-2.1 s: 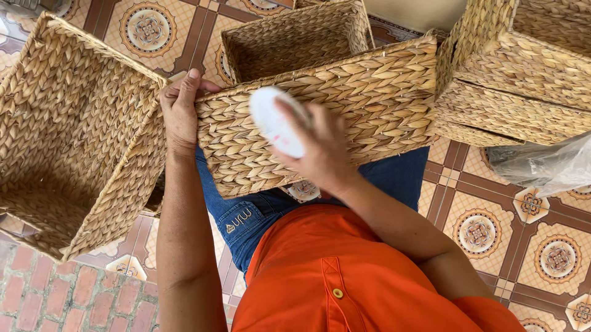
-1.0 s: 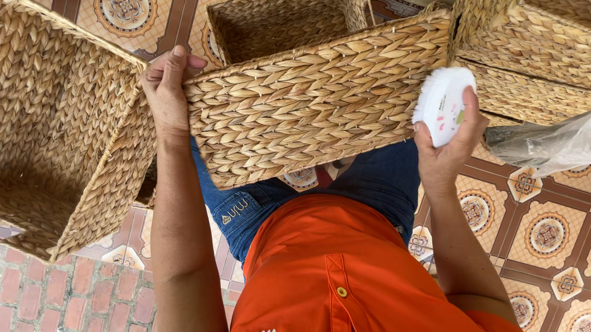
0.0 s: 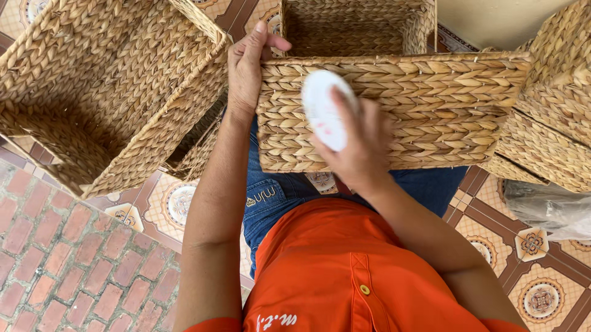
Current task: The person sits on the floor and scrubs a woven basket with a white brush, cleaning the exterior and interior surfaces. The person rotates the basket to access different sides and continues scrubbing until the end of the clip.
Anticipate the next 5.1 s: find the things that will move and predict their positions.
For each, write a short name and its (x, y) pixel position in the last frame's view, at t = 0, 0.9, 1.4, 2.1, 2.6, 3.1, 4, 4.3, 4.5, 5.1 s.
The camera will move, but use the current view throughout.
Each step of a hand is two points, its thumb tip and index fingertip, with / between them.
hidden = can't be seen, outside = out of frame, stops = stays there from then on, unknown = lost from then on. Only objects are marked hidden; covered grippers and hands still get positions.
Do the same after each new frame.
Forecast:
white oval scrub brush: (329, 109) (273, 105) (421, 113) (404, 145) (280, 167) (498, 164) (417, 134) (553, 115) (468, 106) (510, 101)
left hand: (257, 25)/(284, 45) (256, 26)/(279, 47) (251, 30)/(276, 47) (255, 29)/(278, 46) (254, 33)/(274, 52) (289, 44)/(302, 56) (299, 44)/(294, 70) (295, 46)/(290, 71) (293, 44)/(288, 70) (282, 38)/(288, 63)
right hand: (314, 141)/(340, 96) (265, 139)/(277, 89) (390, 135)/(436, 105) (377, 167)/(415, 132) (283, 195)/(284, 157) (459, 172)/(523, 162) (387, 155)/(444, 128) (512, 122)/(581, 110) (423, 124)/(497, 101) (465, 112)/(539, 99)

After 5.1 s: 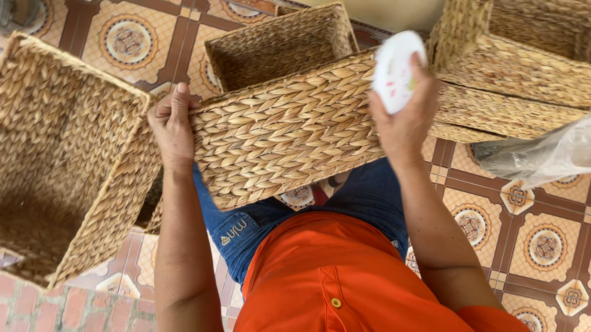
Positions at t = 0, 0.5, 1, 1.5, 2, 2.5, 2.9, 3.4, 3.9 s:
white oval scrub brush: (399, 71) (213, 130) (259, 118) (329, 91) (261, 143) (444, 83) (314, 136) (383, 133) (422, 120)
left hand: (179, 85)/(197, 103) (135, 92)/(187, 106) (134, 92)/(183, 102) (139, 93)/(185, 104) (151, 85)/(184, 99) (162, 82)/(193, 96) stops
right hand: (370, 92)/(417, 62) (220, 163)/(215, 113) (257, 148)/(263, 102) (316, 117)/(343, 79) (259, 174)/(269, 131) (412, 99)/(467, 73) (304, 164)/(329, 122) (360, 152)/(401, 122) (395, 141)/(437, 107)

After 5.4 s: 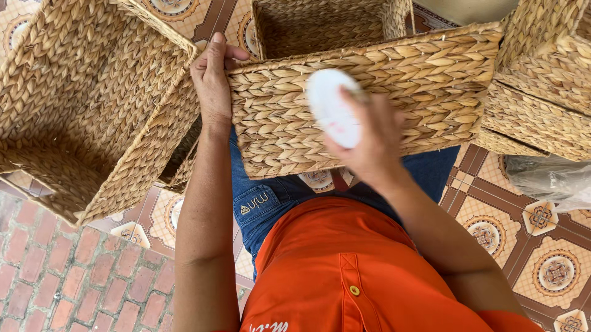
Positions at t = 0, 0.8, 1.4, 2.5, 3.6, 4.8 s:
white oval scrub brush: (336, 107) (359, 109) (258, 167) (519, 77) (382, 137) (433, 92)
left hand: (214, 37)/(242, 56) (214, 37)/(242, 57) (217, 40)/(243, 58) (225, 38)/(246, 59) (228, 32)/(248, 53) (212, 36)/(236, 55)
right hand: (327, 138)/(349, 96) (346, 136)/(372, 97) (266, 192)/(256, 154) (473, 98)/(542, 71) (362, 158)/(405, 122) (403, 112)/(457, 80)

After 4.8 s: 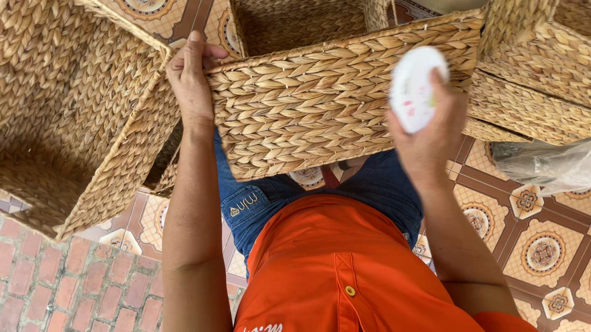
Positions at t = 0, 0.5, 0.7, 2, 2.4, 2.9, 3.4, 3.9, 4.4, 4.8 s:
white oval scrub brush: (417, 89) (271, 112) (414, 75) (257, 163) (480, 84) (420, 67) (342, 116) (472, 117) (299, 135) (348, 94)
right hand: (389, 109)/(441, 77) (276, 143)/(284, 97) (387, 106)/(426, 71) (265, 190)/(255, 152) (441, 103)/(504, 73) (392, 94)/(448, 57) (326, 144)/(360, 104) (437, 131)/(494, 106) (295, 162)/(307, 122) (329, 120)/(362, 81)

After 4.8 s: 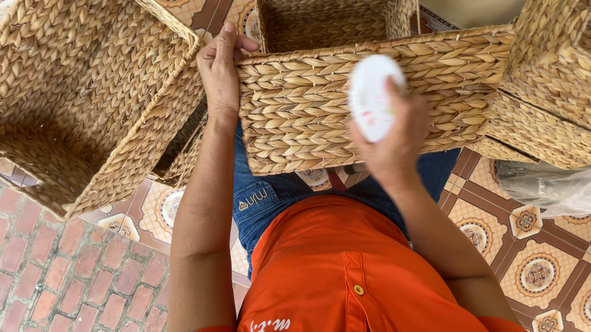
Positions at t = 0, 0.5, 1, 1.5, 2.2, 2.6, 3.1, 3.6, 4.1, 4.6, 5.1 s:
rectangular woven basket: (371, 101) (372, 101) (368, 96) (365, 100) (360, 88) (385, 66) (361, 83) (363, 85) (368, 86) (365, 84) (371, 83)
white oval scrub brush: (376, 97) (385, 94) (275, 158) (497, 123) (495, 122) (550, 109) (502, 71) (493, 77) (279, 60) (489, 56) (328, 27)
left hand: (226, 28)/(251, 46) (228, 28)/(252, 48) (226, 28)/(248, 49) (232, 23)/(252, 45) (257, 84)/(278, 84) (219, 71)/(237, 54) (237, 71)/(251, 71) (268, 97)/(256, 78) (273, 106)/(258, 83) (274, 107)/(261, 83) (275, 105)/(256, 78)
right hand: (351, 122)/(393, 84) (362, 119)/(404, 84) (280, 186)/(283, 145) (464, 138)/(522, 124) (506, 131)/(496, 115) (570, 129)/(566, 111) (515, 71)/(515, 65) (500, 80)/(504, 73) (275, 89)/(294, 37) (457, 75)/(520, 49) (313, 64)/(346, 12)

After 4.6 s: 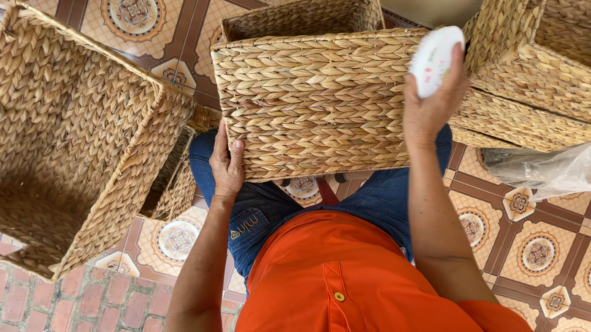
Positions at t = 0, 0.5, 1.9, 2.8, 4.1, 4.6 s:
white oval scrub brush: (436, 61) (276, 58) (304, 81) (336, 110) (424, 138) (388, 109)
right hand: (411, 81)/(460, 52) (272, 92)/(287, 45) (290, 106)/(317, 67) (317, 129)/(348, 95) (400, 151)/(440, 129) (373, 126)/(402, 95)

